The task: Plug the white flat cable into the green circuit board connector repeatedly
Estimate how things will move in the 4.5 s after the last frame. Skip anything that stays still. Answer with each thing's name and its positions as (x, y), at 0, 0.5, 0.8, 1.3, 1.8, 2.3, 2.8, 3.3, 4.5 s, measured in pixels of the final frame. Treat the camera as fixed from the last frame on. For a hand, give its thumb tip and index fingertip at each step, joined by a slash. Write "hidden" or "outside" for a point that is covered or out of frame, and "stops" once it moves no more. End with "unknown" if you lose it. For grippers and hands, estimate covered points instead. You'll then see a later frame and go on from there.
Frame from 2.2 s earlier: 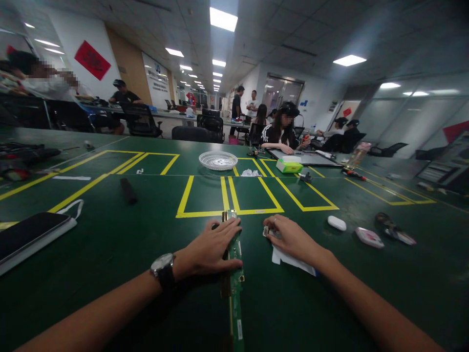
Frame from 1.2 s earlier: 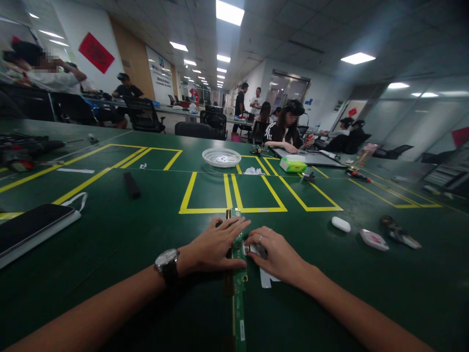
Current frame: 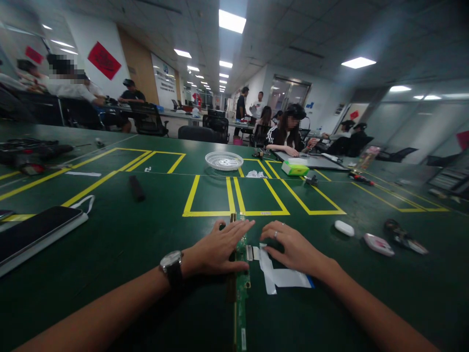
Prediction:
long green circuit board: (241, 284) (241, 285) hidden hidden hidden (240, 284) (242, 279) (268, 216) (257, 233)
white flat ribbon cable: (278, 275) (278, 276) (278, 276) (278, 275) (278, 275) (278, 275) (277, 276) (313, 252) (313, 252)
right hand: (268, 249)/(261, 244) (271, 242)/(264, 240) (270, 247)/(263, 250) (269, 243)/(261, 245) (273, 243)/(266, 248) (273, 240)/(262, 238) (262, 253)/(242, 252) (291, 218)/(286, 214) (276, 231)/(265, 223)

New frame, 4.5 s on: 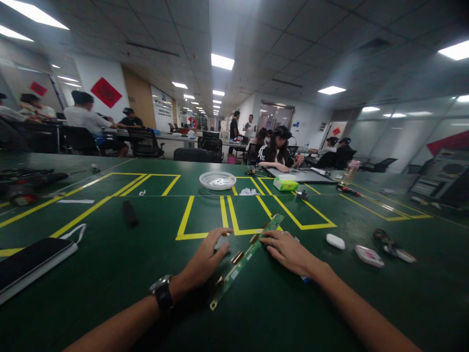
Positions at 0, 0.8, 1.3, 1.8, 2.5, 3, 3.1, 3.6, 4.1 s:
long green circuit board: (249, 253) (236, 307) (238, 307) (238, 307) (234, 310) (234, 310) (234, 311) (233, 310) (233, 303)
white flat ribbon cable: (302, 274) (288, 270) (282, 273) (267, 294) (265, 292) stops
left hand: (228, 244)/(233, 233) (238, 273)/(241, 248) (239, 271)/(241, 246) (238, 271)/(241, 247) (240, 276)/(245, 252) (241, 276)/(248, 250) (241, 275)/(249, 248) (242, 275)/(250, 246) (241, 274)/(244, 236)
right hand: (267, 249)/(257, 241) (274, 249)/(270, 247) (271, 248)/(272, 240) (253, 271)/(252, 261) (251, 273)/(247, 265) stops

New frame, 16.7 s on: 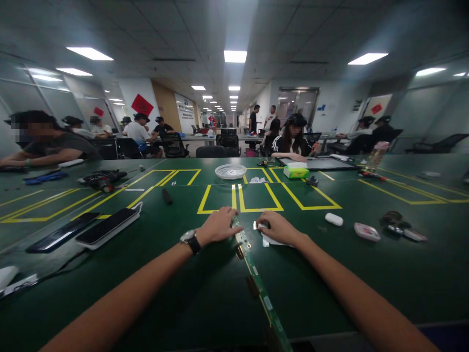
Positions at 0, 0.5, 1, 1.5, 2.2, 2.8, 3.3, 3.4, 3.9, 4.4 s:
long green circuit board: (254, 273) (249, 263) (247, 266) (246, 261) (261, 219) (255, 230) (247, 259) stops
white flat ribbon cable: (269, 240) (263, 241) (263, 241) (262, 240) hidden hidden (288, 230) (288, 229) (263, 242) (260, 241)
left hand: (244, 225)/(240, 215) (245, 241)/(245, 219) (245, 242)/(247, 220) (245, 242)/(248, 219) (232, 211)/(234, 203) (233, 214)/(236, 207) (243, 238)/(247, 223) stops
right hand: (259, 227)/(256, 225) (252, 231)/(250, 229) (252, 232)/(250, 230) (253, 231)/(248, 227) (276, 209)/(277, 208) (265, 219)/(260, 215) (280, 215)/(278, 212) (283, 216)/(281, 214) (256, 230)/(252, 228) (253, 229)/(250, 229)

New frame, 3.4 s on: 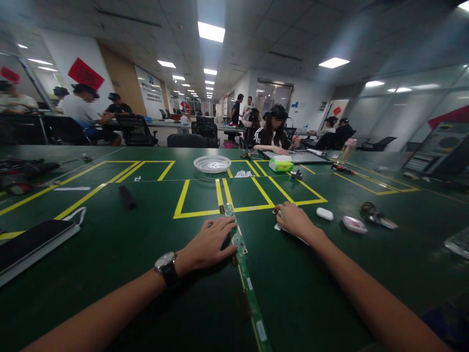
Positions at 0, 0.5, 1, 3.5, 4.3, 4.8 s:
long green circuit board: (244, 272) (245, 271) (243, 273) (244, 230) (242, 266) (244, 273)
white flat ribbon cable: (283, 229) (261, 249) (258, 250) (277, 217) (280, 232) (263, 250)
left hand: (237, 247)/(239, 226) (238, 247)/(239, 225) (239, 248)/(241, 226) (235, 235)/(235, 210) (239, 248)/(240, 224) (239, 249)/(240, 225)
right hand: (277, 215)/(274, 212) (250, 234)/(245, 233) (246, 234)/(243, 234) (251, 241)/(241, 233) (270, 219)/(264, 215) (249, 233)/(246, 230)

